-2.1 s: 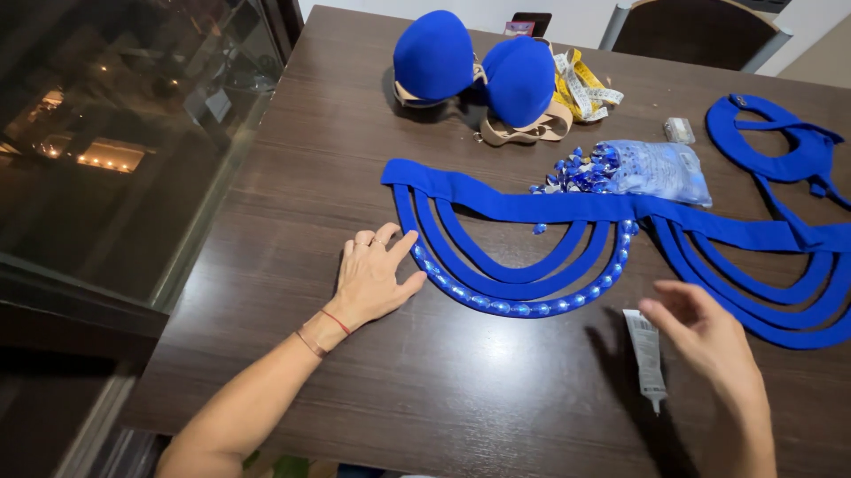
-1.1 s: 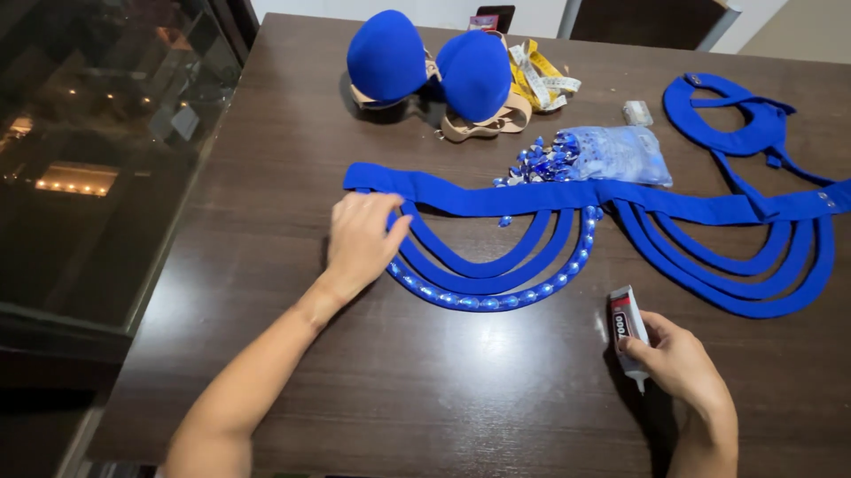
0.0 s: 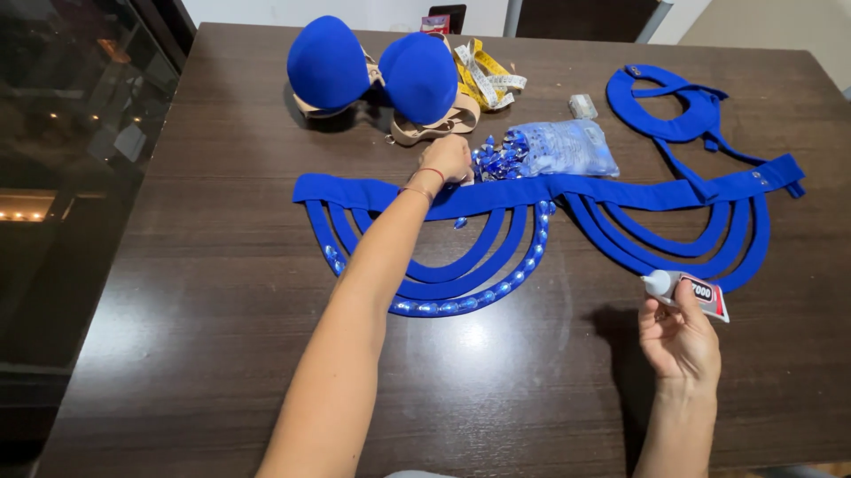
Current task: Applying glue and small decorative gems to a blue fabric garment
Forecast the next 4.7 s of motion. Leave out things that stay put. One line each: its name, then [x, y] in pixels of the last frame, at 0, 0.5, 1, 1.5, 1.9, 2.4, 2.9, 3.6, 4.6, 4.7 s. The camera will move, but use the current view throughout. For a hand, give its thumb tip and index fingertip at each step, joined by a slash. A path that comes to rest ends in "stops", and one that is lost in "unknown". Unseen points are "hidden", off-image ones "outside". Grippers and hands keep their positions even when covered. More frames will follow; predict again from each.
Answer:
glue tube: [687, 292] [643, 292] [633, 294] [640, 302] [557, 316] [503, 332] [435, 364] [434, 366] [474, 335] [466, 335]
blue oval gem: hidden [438, 147] [427, 208] [413, 282] [449, 343] [467, 329] [452, 298] [449, 300] [464, 321] [465, 322]
left hand: [466, 179]/[470, 168] [436, 145]/[439, 136] [452, 158]/[455, 157] [407, 284]/[415, 269] [447, 349]/[449, 342] [467, 334]/[469, 307] [450, 303]/[446, 287] [447, 306]/[448, 288] [467, 331]/[465, 308] [469, 333]/[467, 310]
right hand: [687, 281]/[679, 280] [650, 276]/[643, 279] [638, 283]/[624, 284] [667, 279]/[649, 282] [616, 266]/[592, 277] [614, 259]/[551, 281] [513, 291]/[467, 291] [508, 289]/[456, 303] [608, 271]/[554, 298] [602, 271]/[547, 297]

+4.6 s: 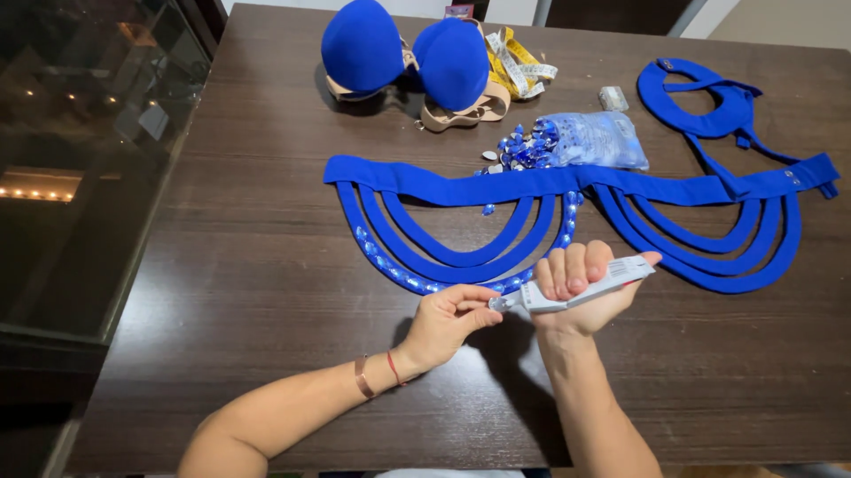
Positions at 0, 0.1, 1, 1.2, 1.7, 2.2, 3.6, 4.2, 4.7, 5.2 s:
glue tube: [578, 284] [572, 286] [566, 290] [565, 289] [569, 288] [575, 290] [557, 282] [590, 320] stops
blue oval gem: [496, 304] [497, 305] [494, 305] [496, 307] [495, 305] [494, 302] [488, 299] [497, 315] [500, 334] [506, 346]
left hand: [499, 313]/[497, 291] [501, 315]/[499, 293] [498, 313]/[496, 292] [500, 315]/[498, 293] [499, 314]/[497, 292] [496, 310]/[493, 290] [490, 308]/[487, 287] [494, 317]/[493, 315] [499, 333]/[500, 334] [503, 352]/[501, 352]
right hand: [651, 256]/[595, 281] [644, 256]/[588, 281] [640, 256]/[583, 288] [641, 255]/[583, 286] [645, 255]/[586, 287] [650, 260]/[590, 290] [552, 270]/[555, 273] [520, 329]/[525, 313] [514, 336]/[503, 333] [513, 349]/[512, 355]

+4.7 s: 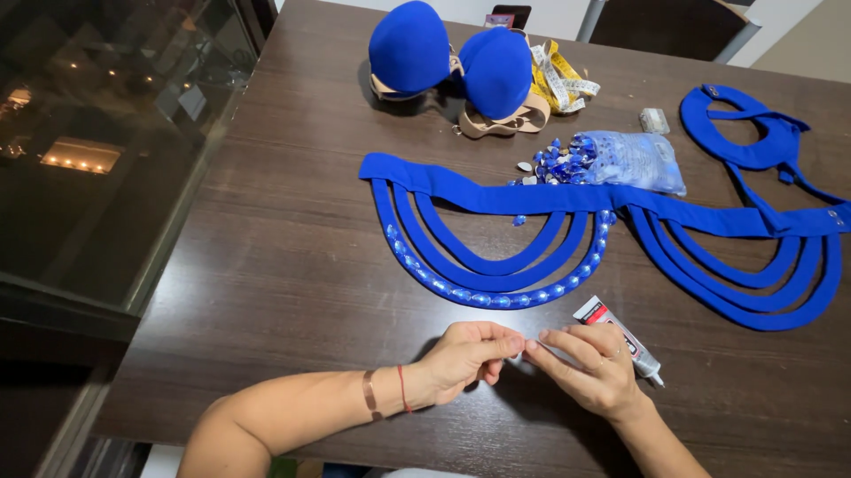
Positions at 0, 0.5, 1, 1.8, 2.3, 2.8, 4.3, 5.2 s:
blue oval gem: [524, 345] [531, 358] [527, 368] [530, 369] [524, 373] [538, 370] [524, 391] [527, 397]
left hand: [523, 344]/[523, 345] [525, 363]/[523, 363] [523, 373]/[521, 373] [529, 372]/[525, 376] [511, 390]/[521, 380] [514, 385]/[493, 381] [522, 390]/[513, 383] [527, 402]/[517, 385]
right hand: [541, 348]/[530, 345] [539, 362]/[538, 367] [540, 373]/[538, 375] [536, 375]/[540, 379] [542, 382]/[537, 375] [540, 373]/[551, 369] [519, 395]/[531, 385] [528, 407]/[530, 389]

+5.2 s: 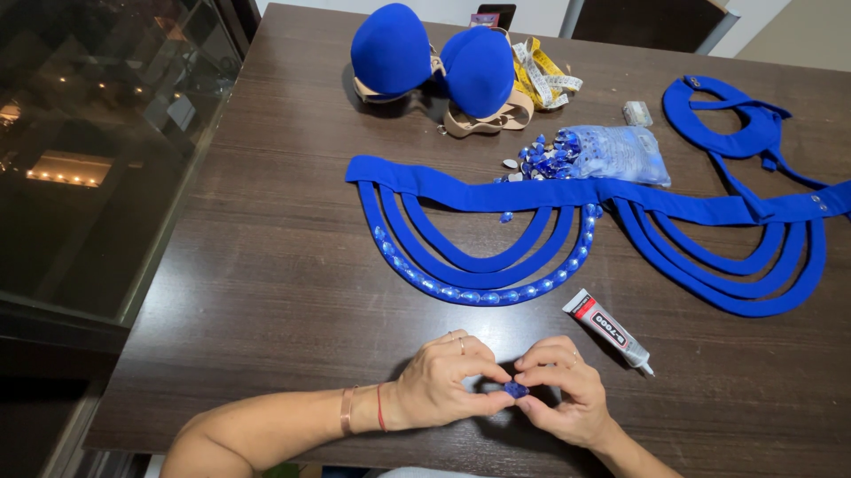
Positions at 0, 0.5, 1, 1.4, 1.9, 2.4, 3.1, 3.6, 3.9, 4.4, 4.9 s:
blue oval gem: [515, 389] [515, 392] [512, 388] [510, 385] [498, 379] [487, 369] [493, 337] [459, 227] [459, 227] [464, 229] hidden
left hand: [515, 394]/[505, 378] [514, 399]/[507, 382] [513, 396]/[504, 379] [510, 389]/[503, 377] [490, 378]/[486, 370] [477, 374]/[463, 366] [420, 238]/[439, 211] [386, 197]/[405, 185] [426, 216]/[430, 207] [458, 230]/[458, 219] [461, 239]/[463, 217]
right hand: [517, 399]/[518, 382] [517, 400]/[514, 383] [514, 396]/[513, 379] [512, 394]/[511, 377] [498, 384]/[502, 367] [484, 370]/[491, 361] [496, 348]/[498, 338] [527, 243]/[531, 239] [518, 238]/[522, 233] [508, 244]/[517, 235] [558, 285]/[567, 275]

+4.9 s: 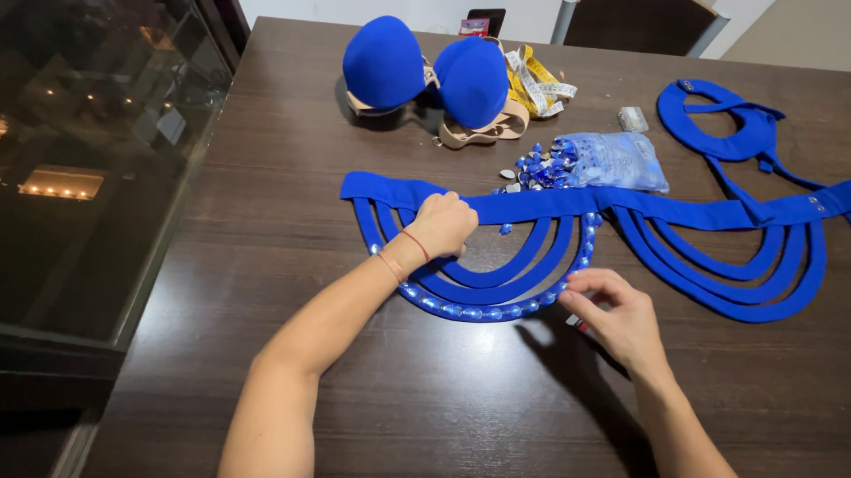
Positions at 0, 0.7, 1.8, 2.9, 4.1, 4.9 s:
glue tube: [585, 331] [612, 339] [615, 341] [599, 332] [597, 319] [599, 336]
blue oval gem: hidden hidden hidden [477, 233] [506, 289] [508, 292]
left hand: [459, 251]/[461, 228] [464, 251]/[464, 235] [463, 248]/[460, 242] [476, 242]/[480, 225] [498, 292]/[507, 283] [499, 292]/[508, 283]
right hand: [561, 299]/[569, 287] [590, 339]/[595, 326] [467, 252]/[468, 237] [584, 362]/[603, 319] [555, 304]/[589, 300] [556, 308]/[572, 311]

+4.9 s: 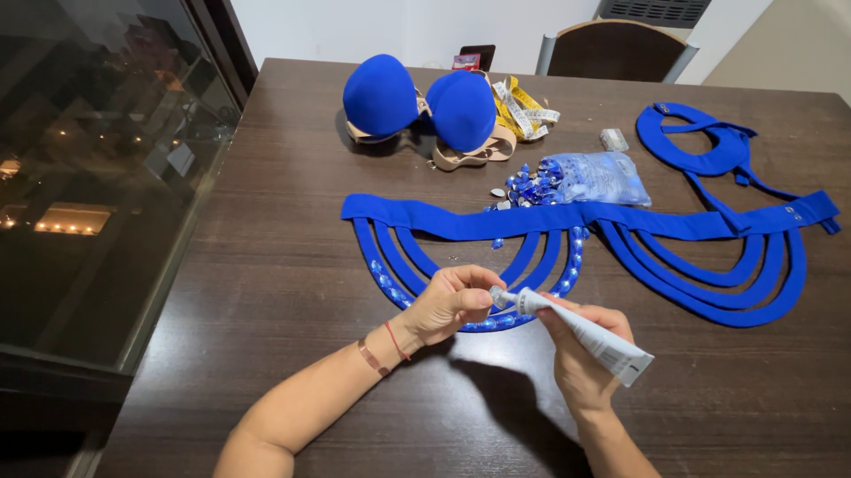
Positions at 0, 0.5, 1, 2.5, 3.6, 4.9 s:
glue tube: [585, 335] [587, 335] [579, 293] [630, 347] stops
blue oval gem: [499, 296] [497, 295] [496, 291] [352, 232] hidden hidden
left hand: [492, 299]/[501, 290] [491, 297]/[501, 289] [491, 295]/[499, 287] [349, 236]/[351, 226] [363, 219]/[355, 222] [371, 251]/[367, 253]
right hand: [545, 312]/[560, 313] [546, 317]/[575, 316] [564, 289]/[573, 277] [604, 322]/[628, 269] [450, 314]/[446, 277] [465, 341]/[454, 288]

